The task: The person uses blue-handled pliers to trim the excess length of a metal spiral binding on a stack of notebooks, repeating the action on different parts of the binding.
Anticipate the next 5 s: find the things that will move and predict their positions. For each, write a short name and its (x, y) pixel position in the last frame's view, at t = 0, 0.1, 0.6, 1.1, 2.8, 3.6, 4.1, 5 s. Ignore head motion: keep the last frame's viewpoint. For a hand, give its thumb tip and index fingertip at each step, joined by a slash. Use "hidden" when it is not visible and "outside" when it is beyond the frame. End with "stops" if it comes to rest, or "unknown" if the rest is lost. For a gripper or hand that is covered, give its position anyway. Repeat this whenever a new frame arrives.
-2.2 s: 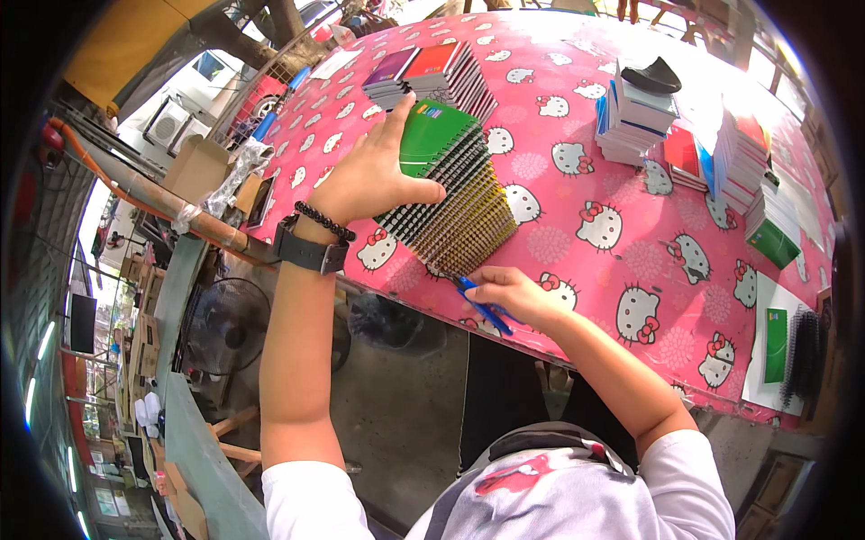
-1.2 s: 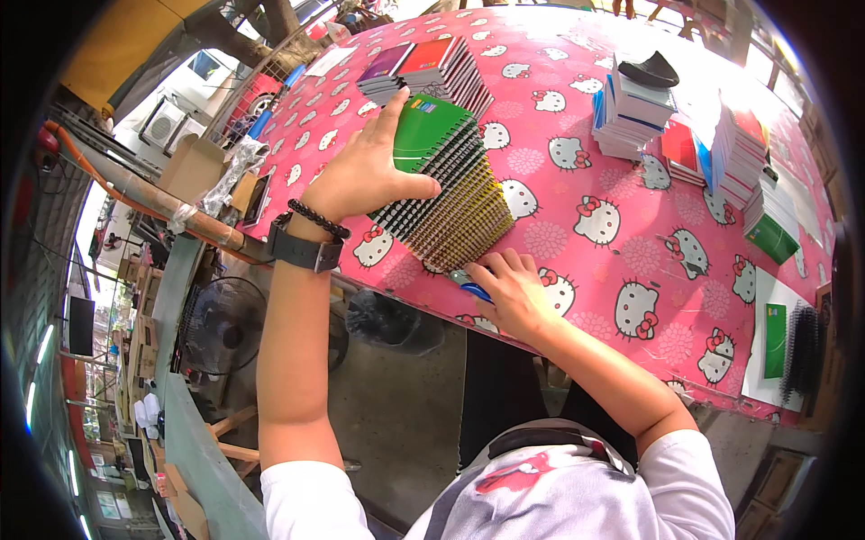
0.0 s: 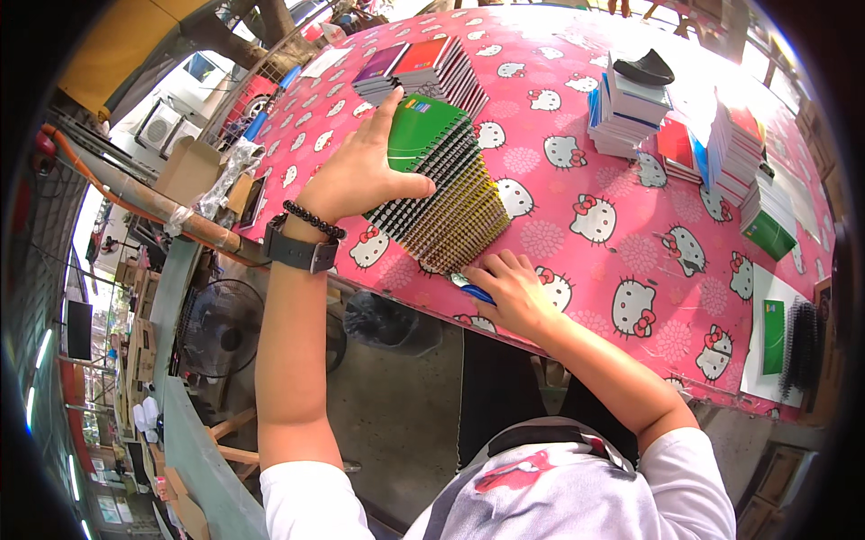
blue-handled pliers: (472, 289) (475, 290) (479, 293) (464, 281) (467, 288) (597, 246) (615, 256) (615, 256)
stack of green and yellow spiral notebooks: (441, 184) (441, 184) (441, 184) (441, 184) (441, 184) (416, 188) (429, 190) (439, 190)
right hand: (481, 302)/(471, 274) (477, 300)/(471, 276) (480, 306)/(475, 274) (468, 295)/(470, 284) (472, 299)/(473, 283) (592, 259)/(603, 231) (492, 214)/(487, 216) (517, 227)/(500, 227)

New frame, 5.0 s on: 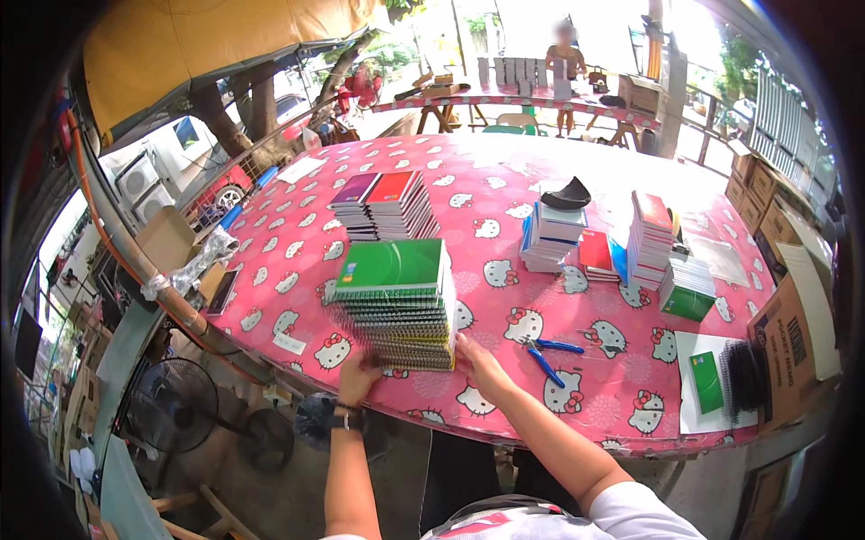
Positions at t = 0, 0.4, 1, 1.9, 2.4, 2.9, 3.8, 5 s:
blue-handled pliers: (543, 354) (543, 354) (543, 354) (553, 348) (423, 346) (426, 346) (427, 353) (430, 361)
left hand: (380, 372)/(381, 354) (417, 402)/(403, 393) (427, 384)/(406, 376) (379, 381)/(350, 350) (357, 346)/(364, 331) (355, 337)/(368, 341) (353, 335)/(370, 351) (343, 337)/(366, 352)
right hand: (462, 337)/(447, 338) (479, 294)/(468, 295) (544, 538)/(534, 521) (553, 366)/(558, 355) (439, 371)/(436, 326) (443, 371)/(444, 333) (447, 375)/(449, 340) (448, 382)/(451, 345)

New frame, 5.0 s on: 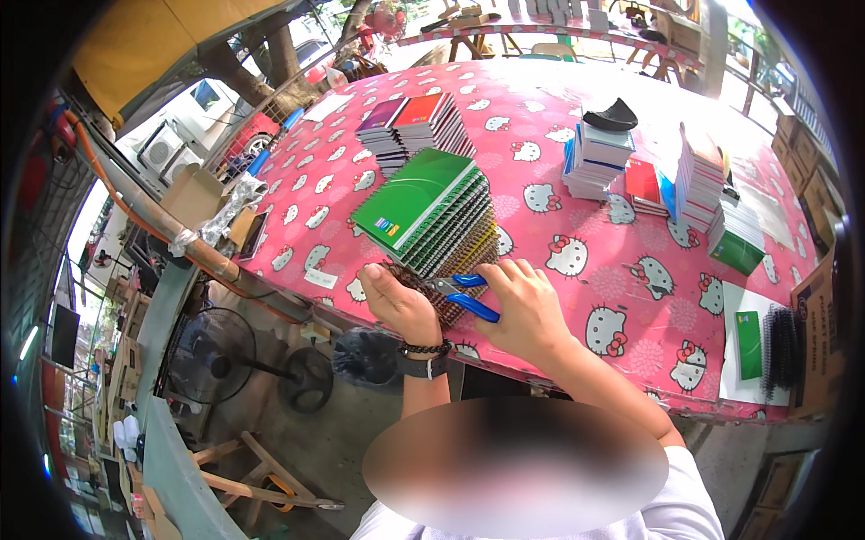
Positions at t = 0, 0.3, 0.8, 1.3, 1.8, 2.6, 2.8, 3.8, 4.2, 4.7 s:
blue-handled pliers: (462, 292) (460, 291) (462, 295) (460, 293) (463, 294) (469, 296) (465, 296) (466, 304) (465, 306) (552, 298)
bunch of spiral wire offcuts: (401, 275) (401, 274) (403, 275) (411, 280) (407, 279) (413, 284) (420, 288) (415, 286) (416, 285) (353, 321)
left hand: (365, 267)/(392, 282) (365, 267)/(392, 279) (364, 262)/(391, 274) (379, 273)/(405, 277) (375, 270)/(401, 266) (383, 275)/(402, 282) (391, 280)/(408, 282) (380, 274)/(404, 278) (382, 272)/(406, 274) (346, 309)/(351, 306)
right hand: (481, 315)/(484, 273) (478, 317)/(482, 283) (478, 317)/(483, 287) (480, 316)/(483, 279) (481, 310)/(492, 286) (487, 318)/(489, 280) (484, 320)/(487, 284) (481, 331)/(487, 300) (484, 326)/(484, 294) (541, 314)/(546, 297)

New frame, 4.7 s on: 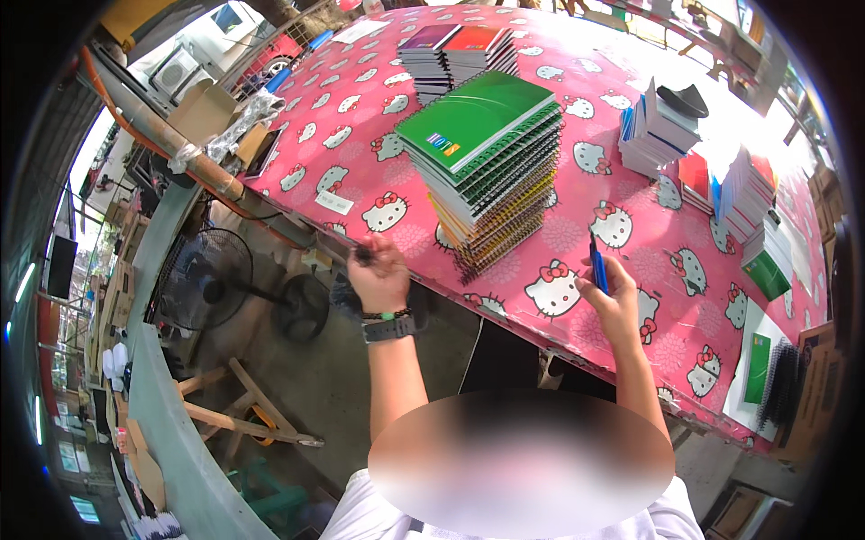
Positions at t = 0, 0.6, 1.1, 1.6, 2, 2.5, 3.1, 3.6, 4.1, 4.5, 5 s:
blue-handled pliers: (599, 267) (565, 280) (520, 270) (503, 266) (505, 261) (501, 270) (505, 270) (509, 274) (512, 277) (504, 276) (505, 277)
left hand: (358, 240)/(365, 237) (302, 272)/(302, 276) (448, 269)/(436, 247) (466, 256)/(462, 240) (466, 257)/(457, 248) (461, 256)/(454, 247) (454, 253)/(451, 245) (462, 259)/(456, 256) (464, 262)/(456, 256) (467, 265)/(459, 257) (470, 270)/(461, 256)
right hand: (577, 281)/(583, 263) (554, 294)/(565, 267) (526, 294)/(533, 256) (513, 294)/(523, 263) (518, 286)/(527, 248) (513, 300)/(519, 266) (515, 293)/(522, 267) (519, 295)/(523, 267) stops

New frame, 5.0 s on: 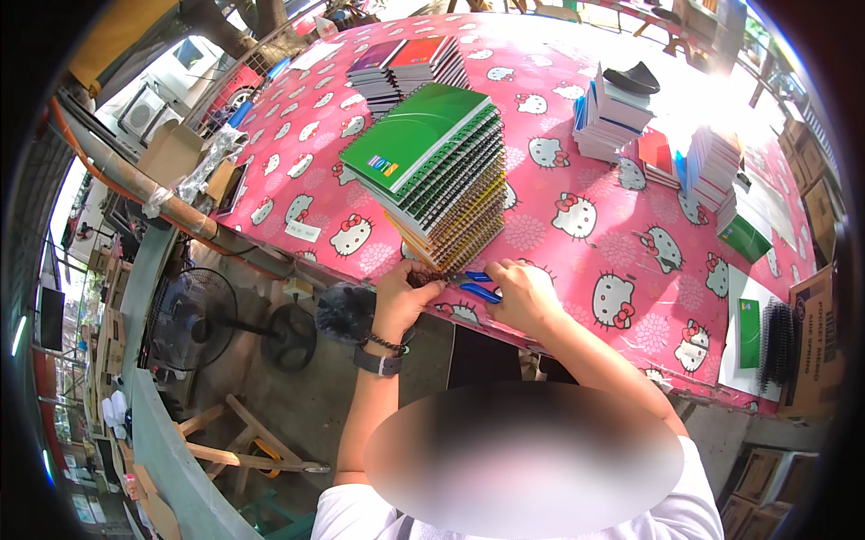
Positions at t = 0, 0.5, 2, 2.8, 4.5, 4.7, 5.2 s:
bunch of spiral wire offcuts: (423, 278) (423, 280) (421, 285) (432, 296) hidden hidden hidden
left hand: (439, 281)/(429, 268) (439, 280)/(430, 273) (440, 288)/(429, 279) (434, 301)/(419, 294) (461, 393)/(430, 370) (466, 398)/(435, 372) (460, 398)/(434, 378)
right hand: (492, 304)/(492, 273) (489, 307)/(491, 276) (498, 314)/(501, 287) (511, 298)/(514, 282) (565, 183)/(553, 179) (572, 188)/(558, 183) (563, 199)/(545, 193)

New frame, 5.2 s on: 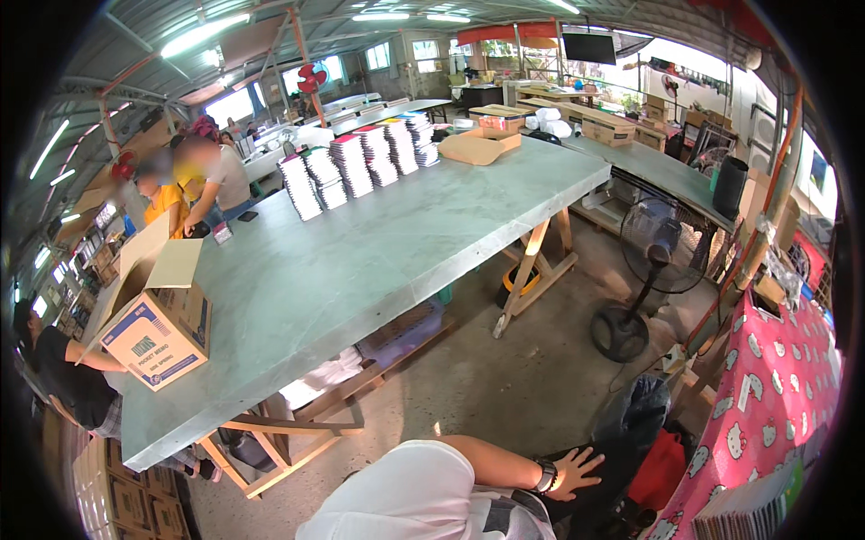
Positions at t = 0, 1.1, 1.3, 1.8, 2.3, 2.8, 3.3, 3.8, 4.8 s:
blue-handled pliers: hidden hidden hidden hidden outside hidden hidden outside (736, 536)
left hand: (568, 503)/(594, 486) (558, 534)/(575, 524) (578, 509)/(612, 489) (593, 509)/(619, 472) unknown

